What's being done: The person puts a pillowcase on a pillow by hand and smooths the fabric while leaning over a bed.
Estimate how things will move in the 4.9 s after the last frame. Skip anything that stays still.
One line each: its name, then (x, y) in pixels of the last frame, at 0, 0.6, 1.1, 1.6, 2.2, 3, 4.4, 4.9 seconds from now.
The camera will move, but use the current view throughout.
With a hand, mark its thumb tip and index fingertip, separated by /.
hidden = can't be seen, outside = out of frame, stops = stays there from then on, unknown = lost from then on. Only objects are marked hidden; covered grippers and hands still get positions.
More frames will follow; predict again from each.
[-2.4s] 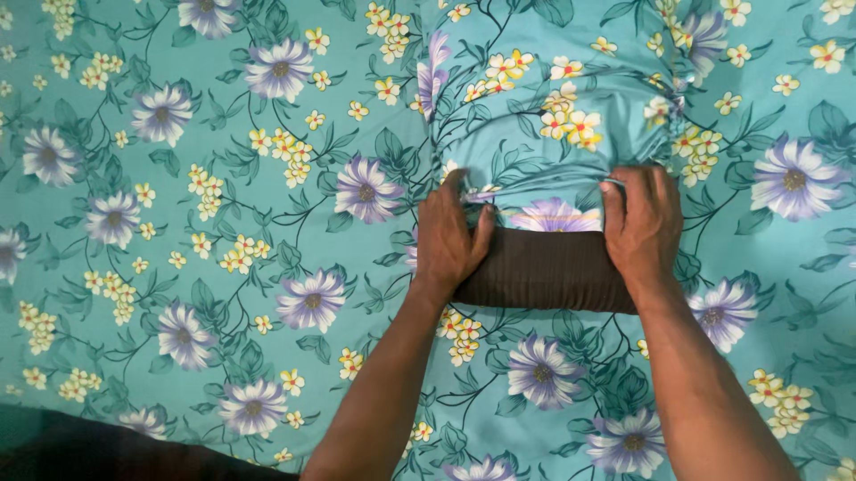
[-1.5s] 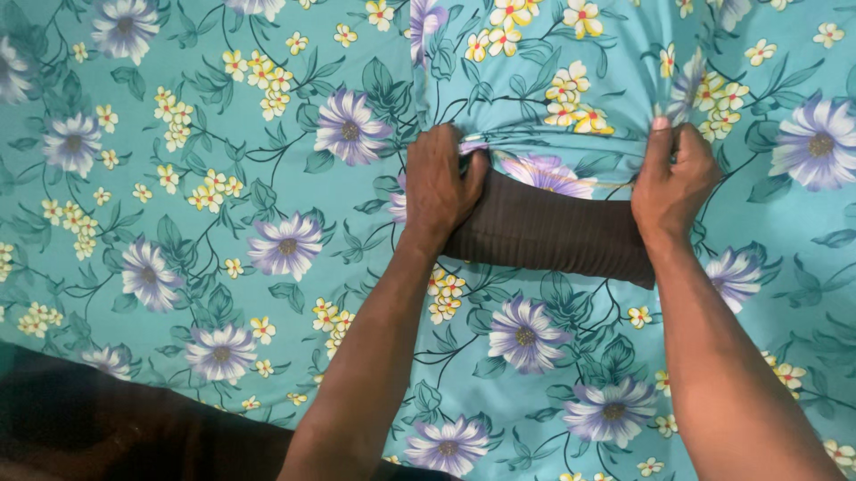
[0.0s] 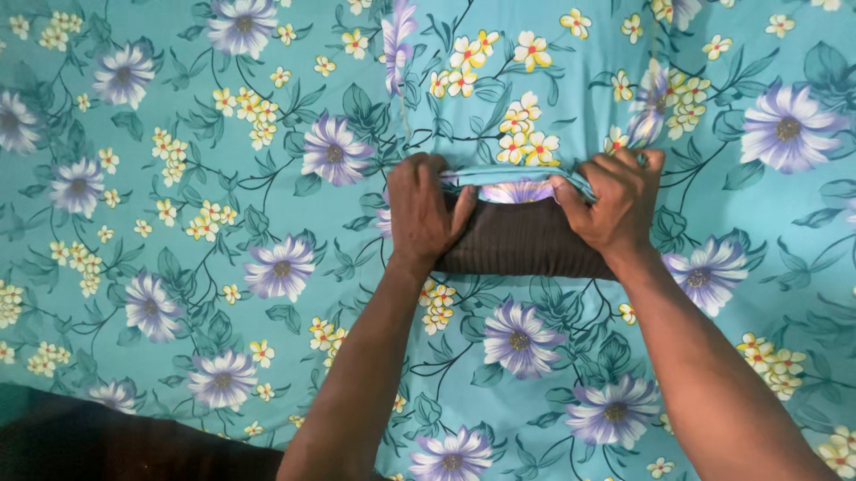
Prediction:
teal floral pillowcase: (528, 87) (515, 78) (490, 71) (470, 67) (466, 53) (453, 94) (508, 78) (508, 68)
dark brown pillow: (522, 240) (498, 241) (453, 211) (372, 202) (428, 214) (459, 244) (501, 234) (623, 227)
left hand: (470, 188)/(442, 162) (454, 218)/(408, 187) (419, 165)/(386, 138) (336, 147)/(325, 137) (348, 167)/(350, 151) (363, 257)/(360, 239) (550, 131)/(569, 91) (585, 114)/(591, 70)
right hand: (550, 181)/(582, 182) (505, 284)/(514, 216) (462, 231)/(472, 182) (389, 228)/(392, 192) (359, 122)/(351, 91) (363, 132)/(370, 100) (549, 172)/(583, 171) (627, 138)/(656, 121)

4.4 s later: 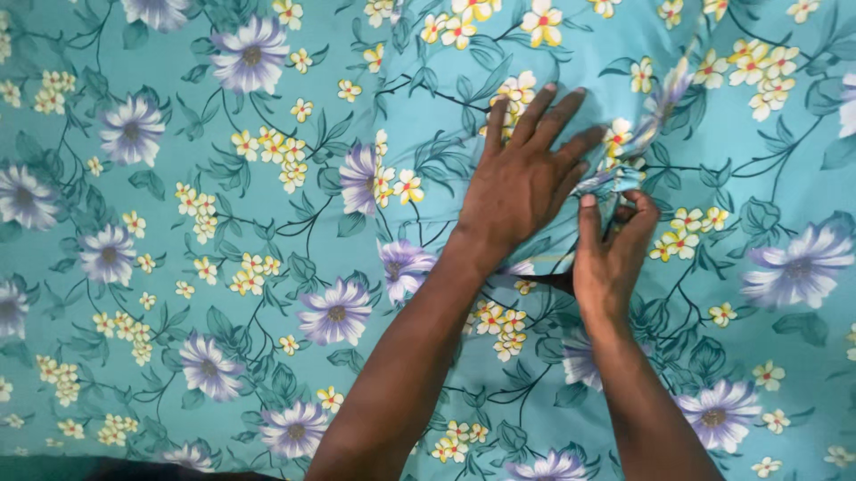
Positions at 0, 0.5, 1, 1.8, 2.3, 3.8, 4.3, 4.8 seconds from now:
teal floral pillowcase: (528, 120) (527, 112) (542, 97) (555, 113) (557, 129) (547, 148) (542, 135) (558, 105)
dark brown pillow: (555, 282) (685, 252) (668, 265) hidden hidden hidden hidden hidden
left hand: (587, 169)/(600, 126) (621, 146)/(619, 101) (656, 114)/(670, 86) (665, 104)/(663, 81) (657, 93)/(650, 72) (654, 113)/(632, 93) (659, 112)/(648, 72) (642, 69)/(611, 4)
right hand: (587, 203)/(623, 194) (667, 157)/(693, 132) (682, 169)/(690, 190) (685, 218)/(674, 242) (671, 262)/(661, 284) (642, 293)/(636, 257) (701, 229)/(761, 194) (602, 200)/(644, 143)

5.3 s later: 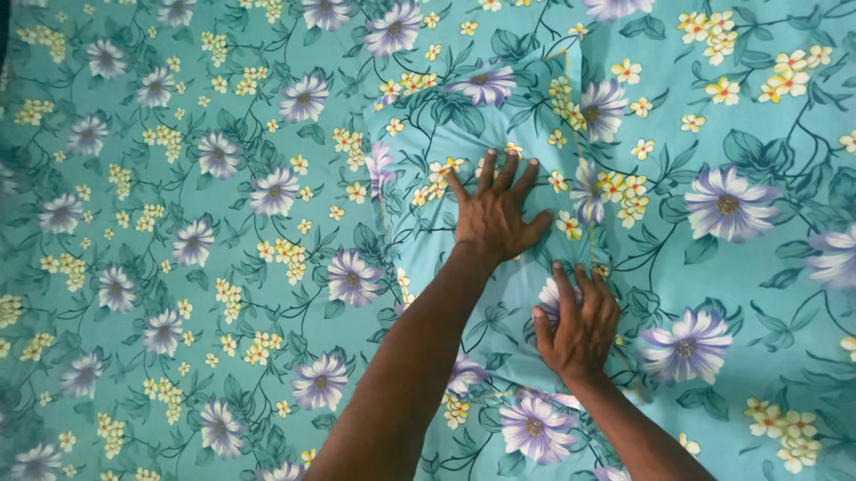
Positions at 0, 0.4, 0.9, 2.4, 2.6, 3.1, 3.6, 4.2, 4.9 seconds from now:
teal floral pillowcase: (488, 220) (480, 215) (467, 217) (481, 247) (476, 246) (480, 258) (486, 264) (482, 231) (481, 243)
left hand: (552, 217)/(533, 162) (541, 213)/(525, 157) (515, 248)/(501, 198) (425, 131)/(401, 109) (427, 135)/(398, 109) (435, 168)/(406, 130) (437, 158)/(415, 125) (429, 135)/(400, 103) (435, 164)/(400, 119)
right hand: (535, 307)/(558, 266) (526, 309)/(552, 269) (516, 306)/(539, 270) (435, 141)/(456, 103) (443, 140)/(458, 98) (435, 173)/(461, 111) (439, 163)/(463, 109) (450, 174)/(460, 108) (447, 227)/(463, 152)

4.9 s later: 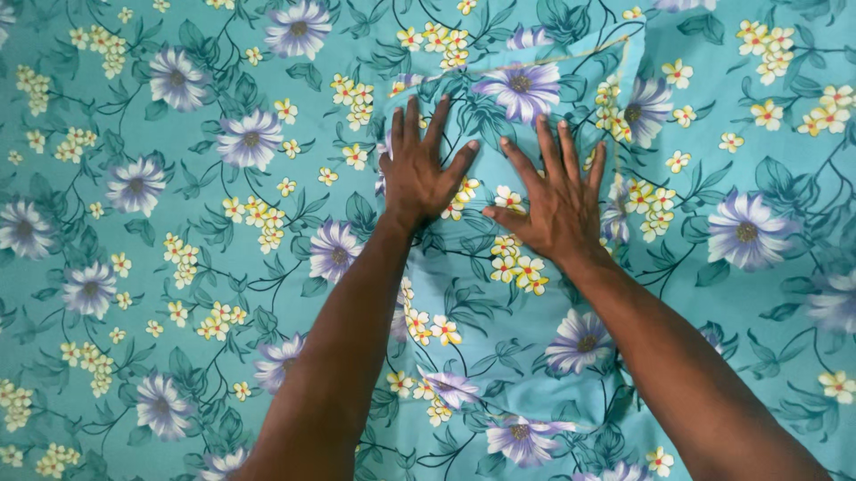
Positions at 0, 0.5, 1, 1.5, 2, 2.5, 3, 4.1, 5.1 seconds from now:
teal floral pillowcase: (511, 234) (510, 253) (498, 255) (498, 257) (513, 261) (505, 242) (513, 230) (502, 245) (492, 240)
left hand: (474, 150)/(442, 100) (473, 155)/(439, 116) (468, 293)/(411, 258) (445, 288)/(388, 263) (430, 285)/(425, 269) (453, 228)/(413, 195) (410, 249)/(416, 247) (372, 341)/(365, 344) (363, 342)/(364, 339)
right hand: (483, 215)/(507, 142) (486, 213)/(506, 153) (491, 201)/(504, 150) (522, 247)/(543, 191) (608, 298)/(618, 278) (600, 278)/(590, 269) (611, 279)/(621, 261) (554, 378)/(550, 376) (574, 388)/(577, 384)

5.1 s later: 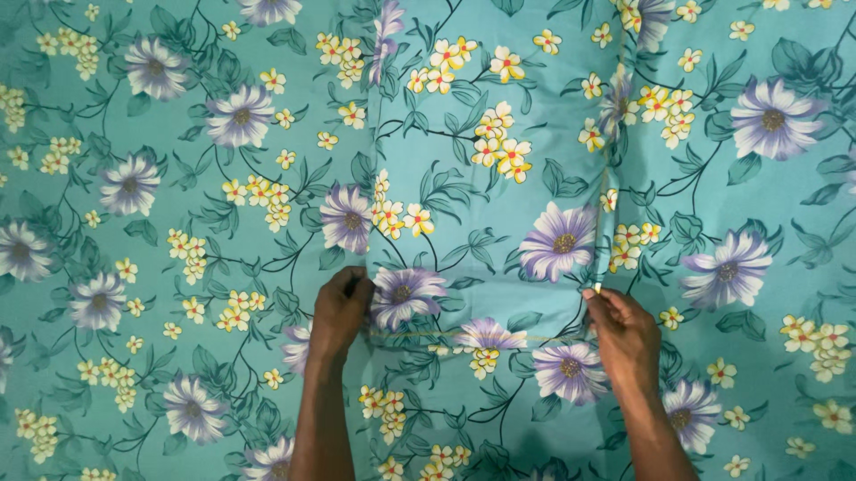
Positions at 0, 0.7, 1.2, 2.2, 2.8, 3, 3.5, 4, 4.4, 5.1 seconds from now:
teal floral pillowcase: (492, 154) (490, 158) (489, 155) (491, 138) (488, 105) (491, 113) (487, 118) (491, 102) (477, 112) (493, 88)
left hand: (369, 278)/(369, 276) (355, 273)/(352, 282) (360, 275)/(368, 290) (351, 255)/(340, 243) (472, 126)/(429, 76) (471, 135)/(424, 89) (495, 57)/outside outside outside outside
right hand: (589, 295)/(591, 291) (608, 292)/(609, 289) (590, 291)/(585, 298) (612, 275)/(664, 275) (487, 151)/(515, 93) (480, 162)/(513, 103) (479, 170)/(511, 112) (488, 170)/(518, 112) (490, 170)/(518, 115) (497, 161)/(526, 107)

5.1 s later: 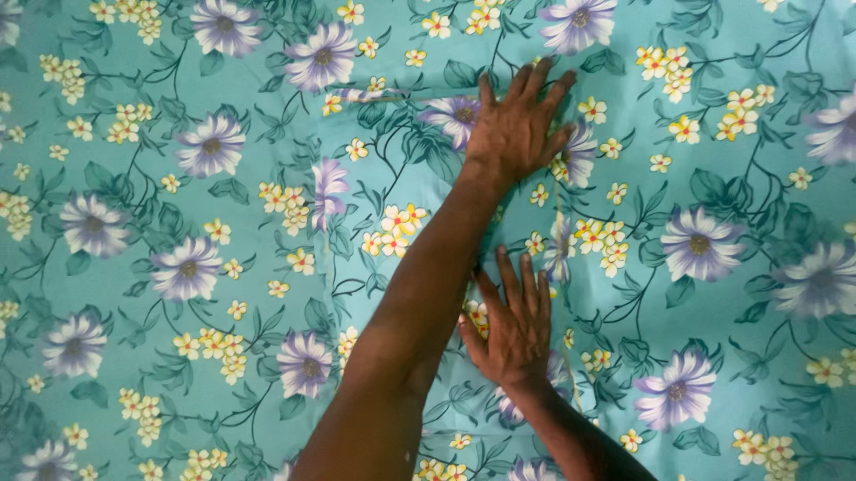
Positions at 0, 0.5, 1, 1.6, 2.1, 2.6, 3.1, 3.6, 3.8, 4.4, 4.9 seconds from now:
teal floral pillowcase: (448, 254) (447, 265) (440, 271) (461, 257) (468, 254) (473, 252) (481, 263) (477, 260) (477, 264) (469, 247) (476, 252)
left hand: (569, 122)/(567, 70) (423, 124)/(394, 100) (427, 118)/(378, 81) (432, 256)/(397, 224) (442, 247)/(399, 216) (448, 252)/(405, 221) (449, 254)/(410, 224) (447, 254)/(409, 223) (445, 251)/(405, 220) (426, 263)/(401, 238) (396, 346)/(367, 343)
right hand: (459, 317)/(477, 270) (452, 320)/(470, 270) (454, 316)/(470, 267) (474, 302)/(485, 255) (474, 295)/(488, 248) (480, 299)/(494, 252) (448, 225)/(456, 172) (448, 229)/(455, 172) (452, 221)/(462, 174) (526, 333)/(553, 277) (553, 341)/(586, 310)

